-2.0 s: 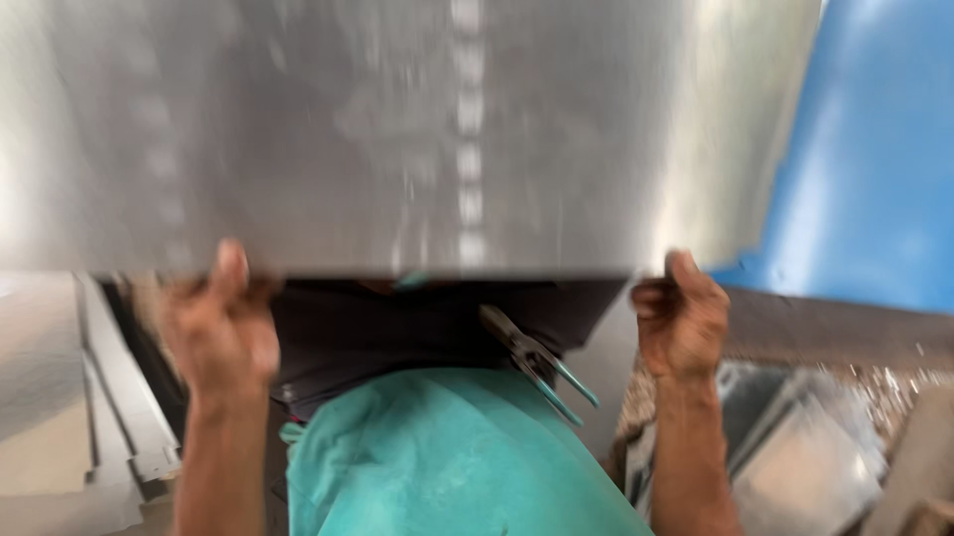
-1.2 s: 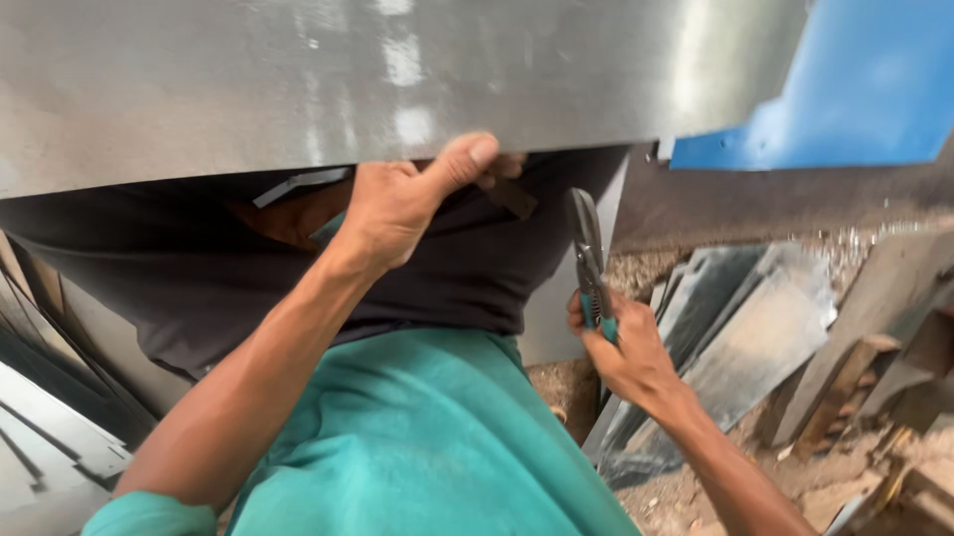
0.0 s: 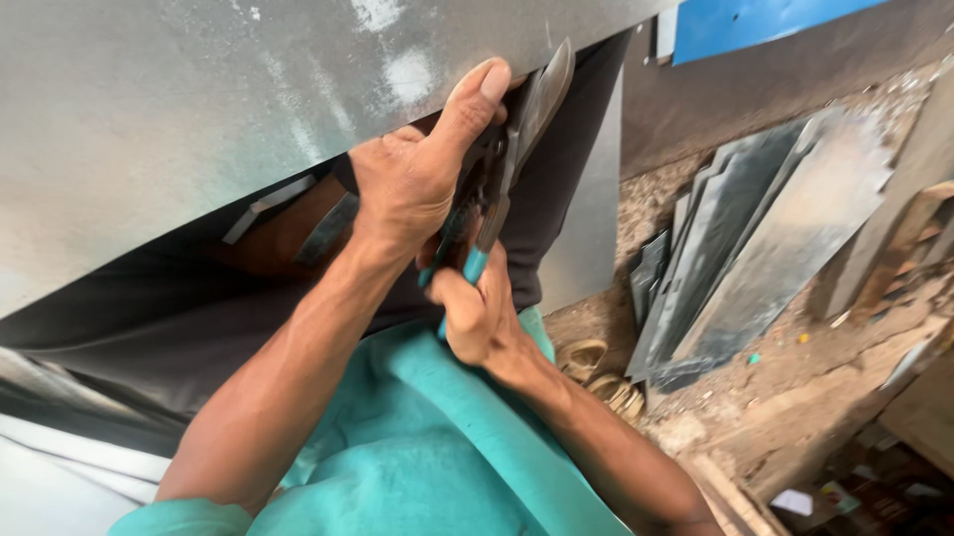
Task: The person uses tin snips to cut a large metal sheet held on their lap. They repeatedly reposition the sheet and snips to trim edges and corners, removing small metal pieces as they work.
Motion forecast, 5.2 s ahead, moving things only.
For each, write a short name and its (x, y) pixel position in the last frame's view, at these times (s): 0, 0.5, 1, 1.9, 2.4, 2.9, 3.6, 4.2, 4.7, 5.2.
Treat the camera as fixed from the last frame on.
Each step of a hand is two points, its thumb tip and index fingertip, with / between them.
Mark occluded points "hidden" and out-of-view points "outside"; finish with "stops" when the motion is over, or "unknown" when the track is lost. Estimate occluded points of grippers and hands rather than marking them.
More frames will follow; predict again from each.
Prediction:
large silver metal sheet: (253, 97) (193, 107) (162, 76) (1, 212) (49, 222) (12, 255) outside outside outside outside
tin snips with teal handles: (499, 186) (590, 152) (613, 243) (216, 260) (249, 227) (264, 265) (439, 301) (427, 357) stops
small dark brown metal template: (473, 160) (473, 160) (473, 160) (473, 160) (473, 160) (473, 160) (473, 160) (473, 160) (459, 159) (444, 158)
left hand: (492, 95)/(490, 76) (506, 58)/(506, 59) outside (37, 273)/(104, 209) (92, 261)/(113, 221) (217, 190)/(226, 154) (304, 236)/(260, 166) outside (7, 482)/(22, 451) (163, 258)/(195, 246)
right hand: (451, 286)/(441, 263) (573, 240)/(592, 204) (689, 262)/(648, 225) (430, 266)/(404, 229) (451, 237)/(447, 223) (298, 360)/(303, 354) (514, 304)/(526, 242) outside/(343, 4) (286, 304)/(322, 331) (437, 168)/(448, 148)

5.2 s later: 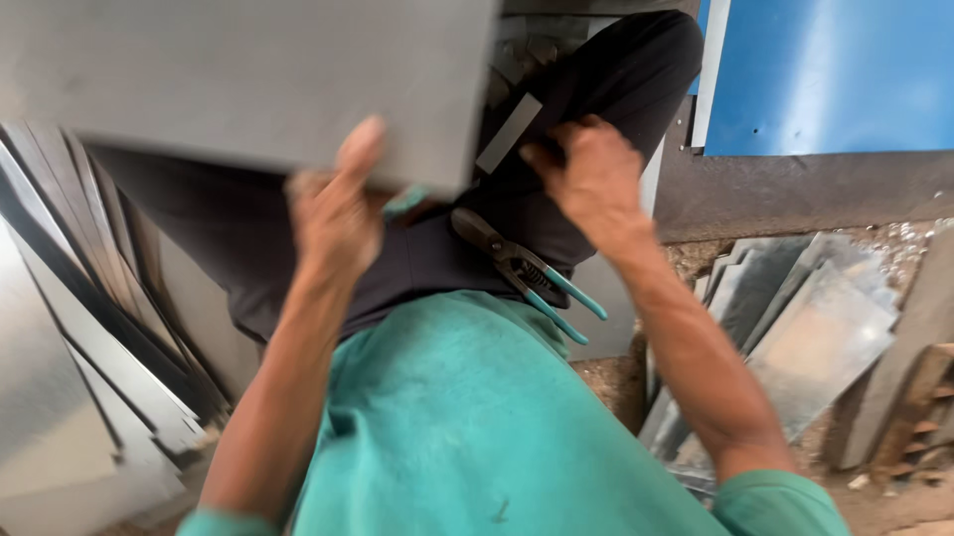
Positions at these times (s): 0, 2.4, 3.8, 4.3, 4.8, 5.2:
large silver metal sheet: (261, 82) (346, 127) (460, 60) (439, 62) (344, 35) (257, 9)
tin snips with teal handles: (522, 270) (522, 270) (575, 165) (585, 197) (490, 188) (404, 175)
small dark brown metal template: (546, 152) hidden (575, 152) stops
left hand: (348, 145)/(364, 152) (439, 156)/(421, 130) (548, 67)/(551, 71) (554, 65)/(556, 69) unknown

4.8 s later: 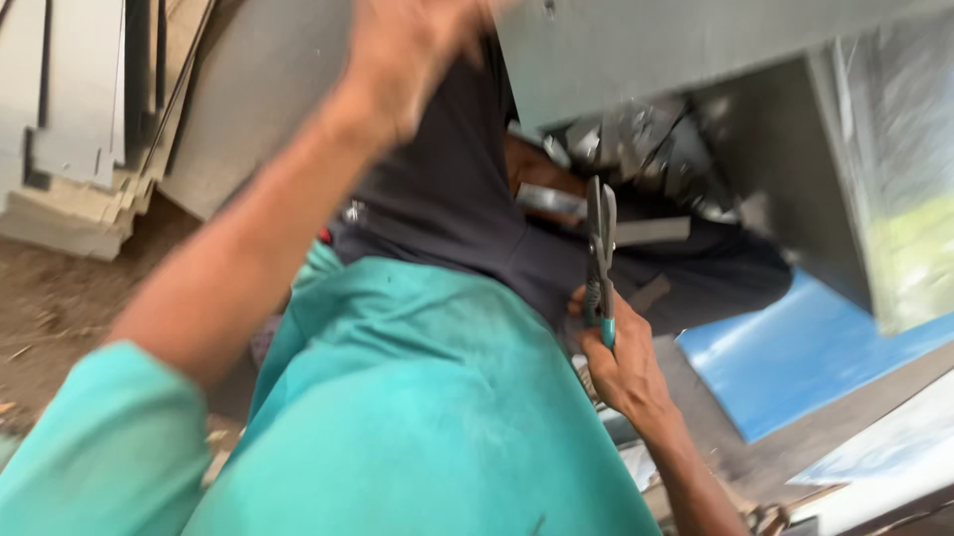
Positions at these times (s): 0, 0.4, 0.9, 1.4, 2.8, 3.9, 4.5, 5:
large silver metal sheet: (705, 109) (699, 26) (678, 39) (659, 58) (651, 55) outside outside outside
tin snips with teal handles: (599, 265) (580, 207) (582, 208) (579, 191) (589, 341) (637, 173) (703, 127) (695, 110)
right hand: (593, 339)/(581, 314) (588, 303)/(566, 244) (589, 293)/(568, 259) (582, 267)/(571, 255) (567, 393)/(565, 388) (673, 275)/(635, 218) (755, 229)/(735, 207) (763, 179)/(768, 192)

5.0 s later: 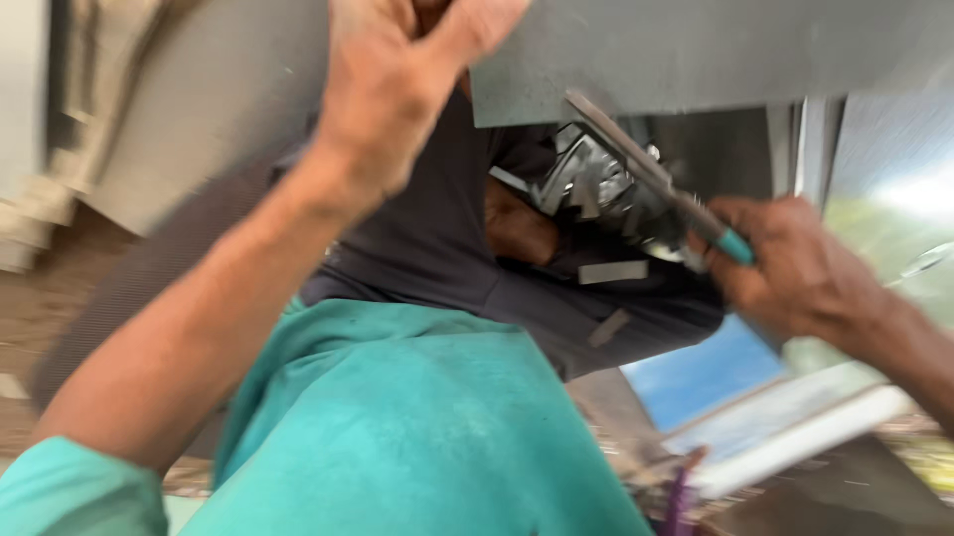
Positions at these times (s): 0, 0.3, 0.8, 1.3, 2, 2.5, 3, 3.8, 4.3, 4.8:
large silver metal sheet: (701, 54) (650, 140) (641, 260) (664, 278) (633, 217) (664, 249) (798, 269) outside (947, 394) (738, 186)
tin snips with teal handles: (663, 186) (623, 317) (591, 362) (590, 357) (576, 310) (590, 304) (524, 337) (525, 359) (526, 372) (526, 372)
left hand: (517, 21)/(508, 38) (601, 222)/(594, 198) (639, 324)/(628, 305) (648, 331)/(640, 318) (572, 247)/(564, 240) (564, 251)/(575, 229) unknown
right hand: (713, 254)/(714, 262) (596, 388)/(568, 330) (519, 399)/(532, 336) (527, 374)/(524, 346) (547, 367)/(540, 339) (587, 363)/(573, 337) (523, 380)/(525, 365) (761, 271)/(715, 264) (635, 401)/(629, 394) (645, 432)/(650, 423)

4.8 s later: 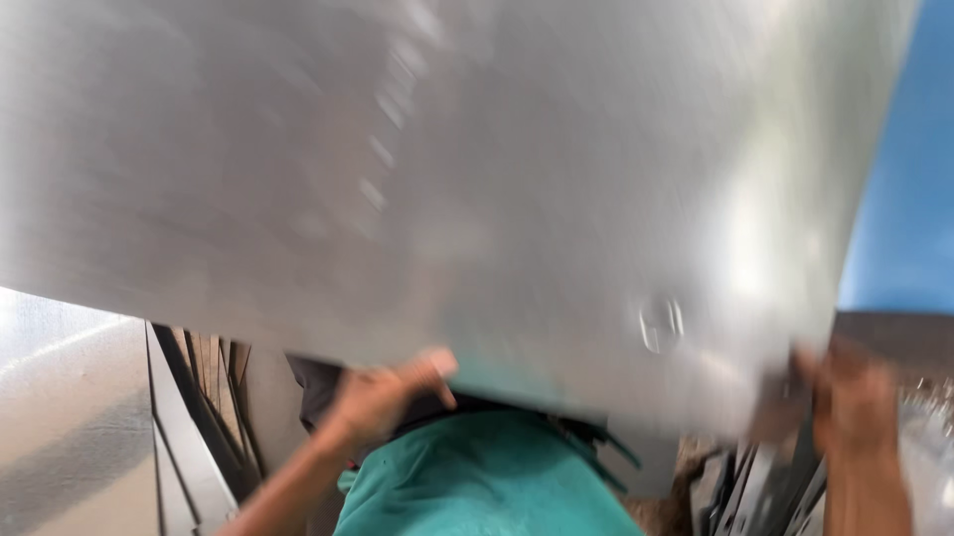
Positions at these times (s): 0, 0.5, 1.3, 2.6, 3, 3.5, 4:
large silver metal sheet: (447, 186) (513, 202) (487, 197) (496, 214) (500, 205) (510, 218) (558, 254)
small dark brown metal template: (601, 323) (601, 323) (706, 294) (697, 290) (679, 284) (615, 337) (615, 337)
left hand: (433, 366)/(445, 354) (568, 324)/(590, 317) (532, 270)/(639, 227) (582, 240)/(655, 231) (587, 245)/(654, 229) (604, 263)/(668, 243) (532, 279)/(533, 279)
right hand: (813, 356)/(815, 341) (602, 335)/(620, 308) (697, 303)/(715, 291) (695, 284)/(709, 275) (658, 274)/(670, 266) (674, 338)/(686, 320) (632, 493)/(623, 460)

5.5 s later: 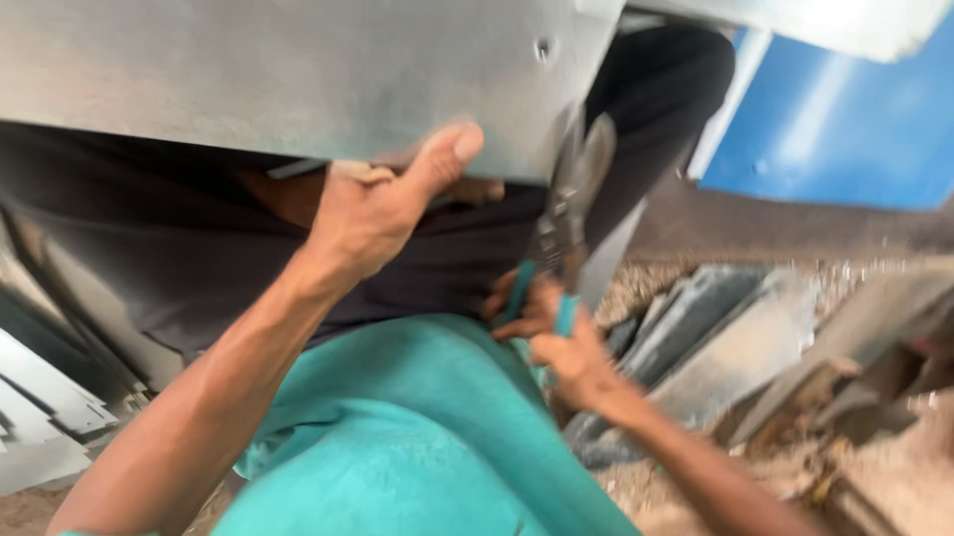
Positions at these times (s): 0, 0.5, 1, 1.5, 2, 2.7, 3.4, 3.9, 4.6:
large silver metal sheet: (328, 77) (369, 113) (360, 98) (378, 93) (372, 76) outside (361, 20) (259, 129) (357, 139)
tin snips with teal handles: (559, 231) (499, 251) (497, 243) (518, 214) (524, 198) (548, 206) (518, 189) (516, 288) (446, 257)
left hand: (450, 160)/(455, 142) (465, 171)/(466, 154) (462, 180)/(461, 162) (469, 189)/(474, 176) (475, 191)/(481, 180) (572, 87)/(571, 69) (577, 97)/(567, 83) (318, 204)/(315, 187) (387, 237)/(340, 181)
right hand: (530, 337)/(499, 275) (462, 341)/(448, 280) (455, 314)/(445, 284) (469, 289)/(457, 269) (481, 263)/(468, 245) (475, 309)/(460, 234) (432, 264)/(423, 250) (601, 336)/(563, 286) (599, 258)/(570, 240)

